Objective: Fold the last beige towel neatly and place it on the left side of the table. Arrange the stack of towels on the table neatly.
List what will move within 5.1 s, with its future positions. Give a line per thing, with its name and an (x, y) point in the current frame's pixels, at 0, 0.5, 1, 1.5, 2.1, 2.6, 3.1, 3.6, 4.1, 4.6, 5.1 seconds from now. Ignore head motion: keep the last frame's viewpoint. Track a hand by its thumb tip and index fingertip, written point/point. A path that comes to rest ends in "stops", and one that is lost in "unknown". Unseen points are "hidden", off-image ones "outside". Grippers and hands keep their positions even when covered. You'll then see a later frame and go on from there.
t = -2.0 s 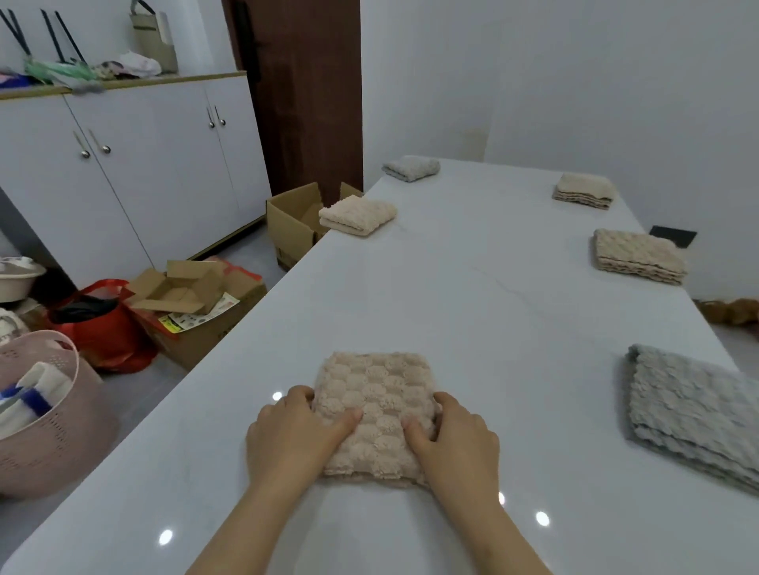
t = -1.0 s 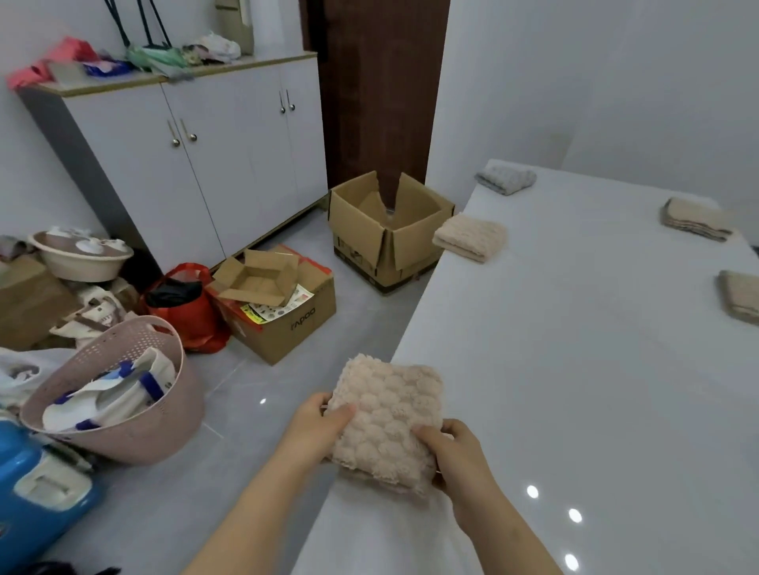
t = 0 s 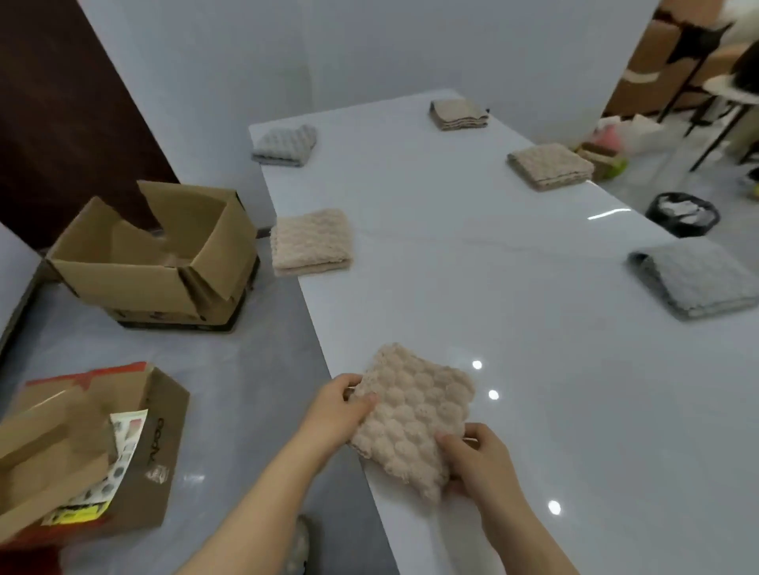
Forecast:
beige bubble-textured towel: (410, 417) (406, 417) (397, 406) (398, 407) (397, 398) (399, 411) (391, 398) stops
beige textured towel: (312, 241) (312, 241) (312, 241) (312, 241) (312, 241) (312, 241) (312, 241) (307, 243) (329, 249) (323, 246) (318, 242)
left hand: (377, 389)/(372, 378) (382, 386)/(385, 376) (380, 374)/(383, 365) (380, 367)/(374, 363) (368, 373)/(383, 363) (381, 384)/(415, 369) (369, 351)/(395, 337) (315, 243)/(334, 251) (336, 250)/(358, 235) (318, 233)/(337, 226) (317, 207)/(336, 190)
right hand: (440, 438)/(443, 434) (418, 447)/(434, 443) (404, 419)/(418, 429) (400, 448)/(412, 454) (386, 434)/(423, 441) (383, 436)/(427, 430) (391, 426)/(432, 417) (328, 292)/(347, 286) (312, 286)/(330, 285) (310, 254)/(334, 250) (320, 248)/(331, 253)

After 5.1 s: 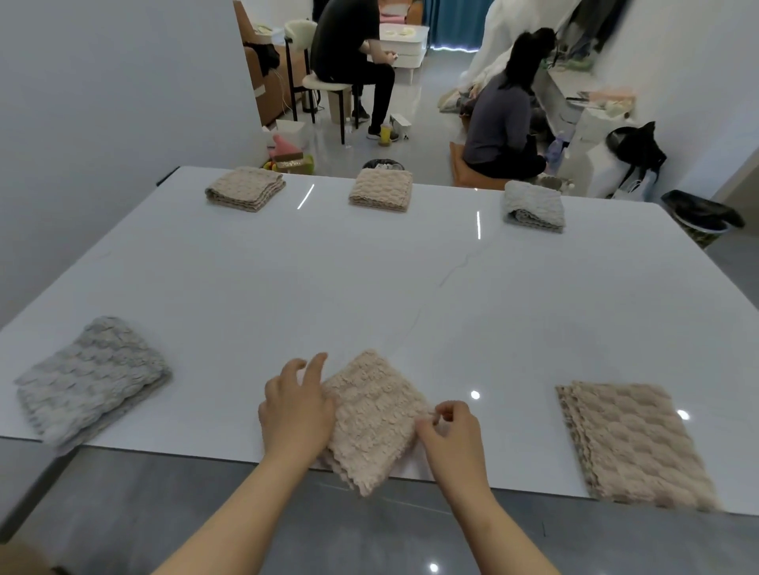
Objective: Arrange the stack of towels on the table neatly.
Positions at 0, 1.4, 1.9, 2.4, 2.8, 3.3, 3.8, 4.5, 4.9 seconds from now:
beige textured towel: (371, 418) (367, 417) (354, 416) (363, 414) stops
gray textured towel: (93, 381) (93, 381) (93, 381) (89, 373) (118, 384) (114, 384) (118, 382) (117, 389) (113, 393)
left hand: (328, 386)/(320, 349) (331, 406)/(328, 365) (304, 393)/(293, 363) (137, 368)/(153, 349) (74, 371)/(54, 349) (68, 356)/(53, 329) (64, 367)/(55, 345) (47, 386)/(51, 370) (42, 389)/(46, 370)
right hand: (418, 418)/(428, 409) (399, 426)/(406, 408) (372, 396)/(376, 379) (184, 378)/(186, 371) (147, 367)/(174, 344) (134, 362)/(160, 360) (125, 383)/(147, 365) (115, 392)/(123, 382) (106, 393)/(122, 383)

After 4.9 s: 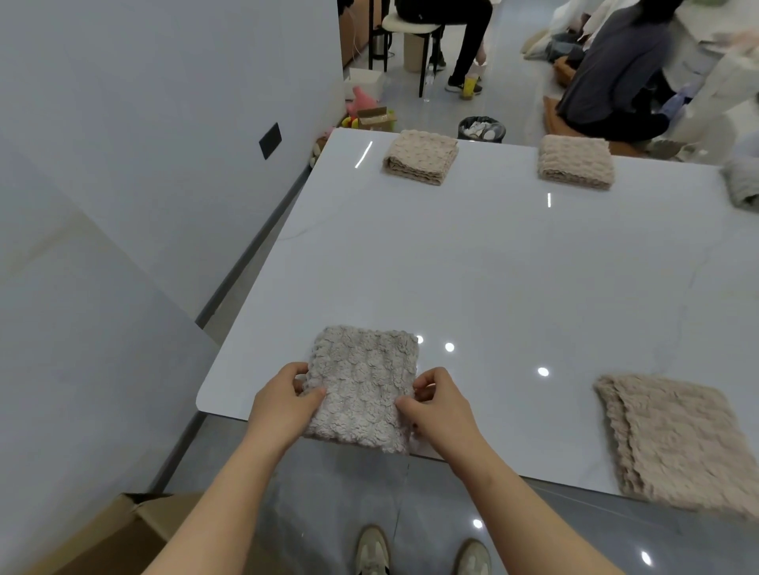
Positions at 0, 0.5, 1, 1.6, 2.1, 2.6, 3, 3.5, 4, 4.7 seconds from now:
beige textured towel: (681, 441) (681, 441) (673, 439) (660, 439) stops
left hand: (322, 385)/(310, 362) (475, 375)/(487, 362) (639, 431)/(625, 386) (634, 434)/(618, 385) outside outside outside outside outside outside
right hand: (398, 396)/(412, 387) (524, 385)/(525, 377) (712, 438)/(698, 407) (701, 445)/(688, 408) outside outside outside outside outside outside

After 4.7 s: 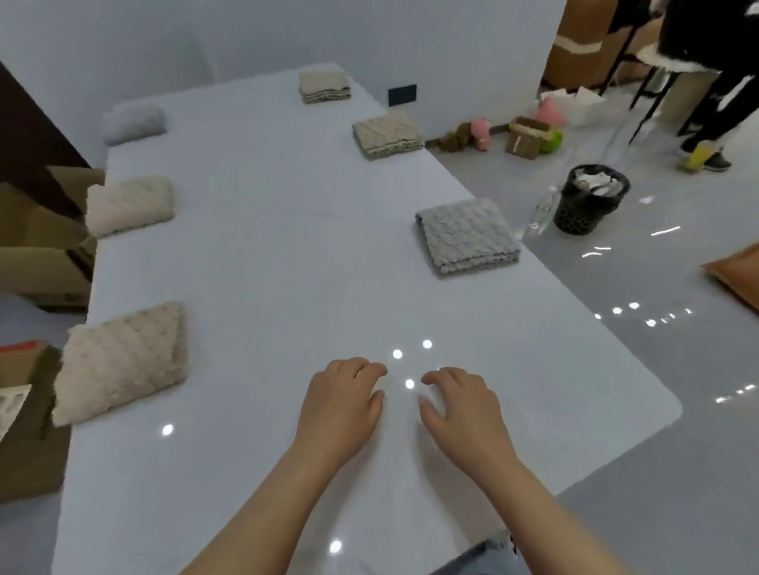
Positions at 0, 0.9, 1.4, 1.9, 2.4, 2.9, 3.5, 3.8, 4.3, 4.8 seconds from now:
gray textured towel: (467, 235) (467, 235) (467, 235) (467, 235) (464, 236) (466, 236) (467, 232) (483, 208) (472, 231) (471, 236)
left hand: (378, 385)/(386, 365) (507, 293)/(486, 282) (526, 270)/(500, 267) (493, 245)/(474, 265) (496, 246)/(495, 249) (494, 238)/(482, 268) (495, 230)/(465, 238) (482, 169)/(446, 185) (469, 183)/(435, 208) (479, 188)/(439, 217)
right hand: (425, 392)/(420, 368) (526, 290)/(502, 286) (530, 249)/(512, 248) (483, 202)/(461, 202) (473, 202)/(452, 208) (470, 196)/(456, 204) (475, 197)/(466, 200) (466, 187)/(456, 189) stops

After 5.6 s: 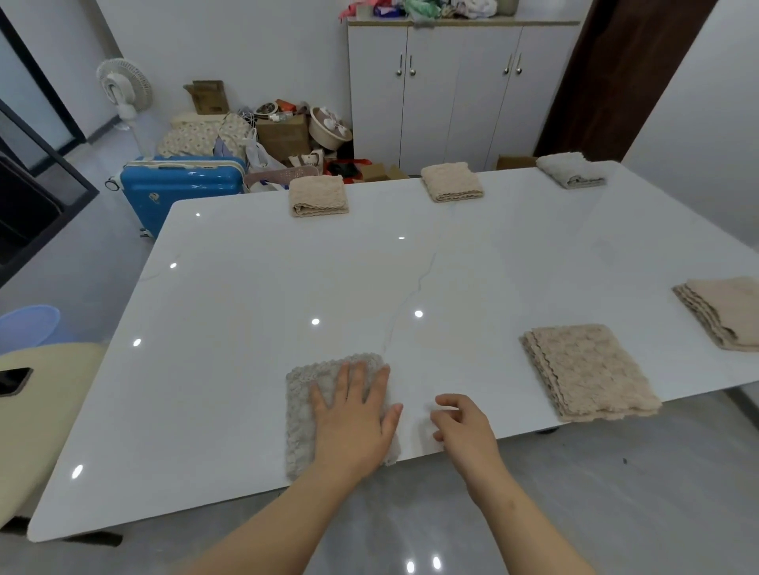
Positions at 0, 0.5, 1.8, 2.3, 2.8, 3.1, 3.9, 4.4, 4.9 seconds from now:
gray textured towel: (340, 415) (307, 405) stops
beige textured towel: (589, 371) (589, 371) (560, 369) (565, 368) stops
tan folded towel: (723, 311) (723, 311) (723, 311) (723, 311) (723, 311) (723, 311) (723, 311) outside outside
left hand: (400, 399)/(382, 357) (534, 362)/(528, 324) (523, 357)/(513, 351) (533, 357)/(529, 350) (529, 355)/(519, 351) (584, 327)/(558, 306) (688, 298)/(660, 290) (727, 300)/(699, 294) (738, 303)/(720, 300)
right hand: (435, 409)/(431, 394) (596, 357)/(586, 344) (602, 363)/(588, 335) (608, 364)/(594, 338) (604, 364)/(588, 340) (646, 352)/(634, 328) (751, 317)/(742, 301) outside outside

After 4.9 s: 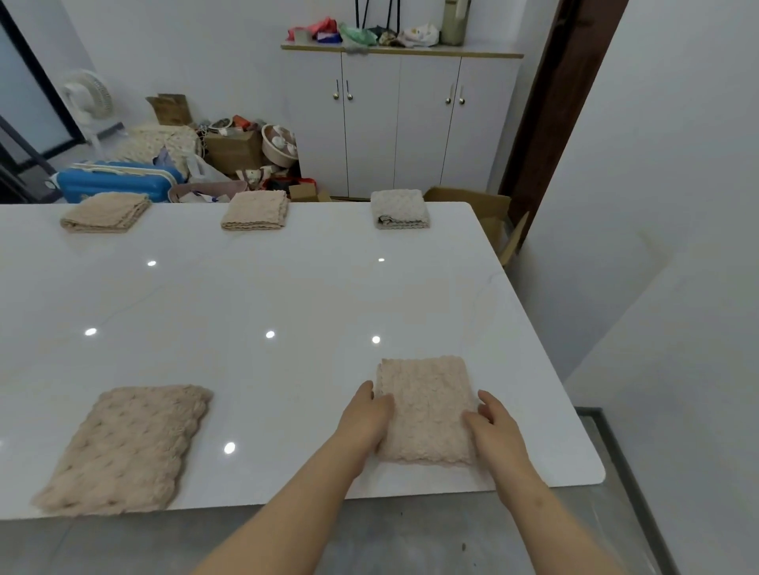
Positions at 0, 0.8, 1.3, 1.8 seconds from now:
tan folded towel: (426, 409) (408, 433) stops
left hand: (384, 394)/(389, 385) (368, 420)/(385, 418) (376, 421)/(388, 410) (377, 426)/(384, 413)
right hand: (465, 412)/(474, 387) (437, 437)/(444, 404) (462, 445)/(464, 404) (462, 447)/(456, 403)

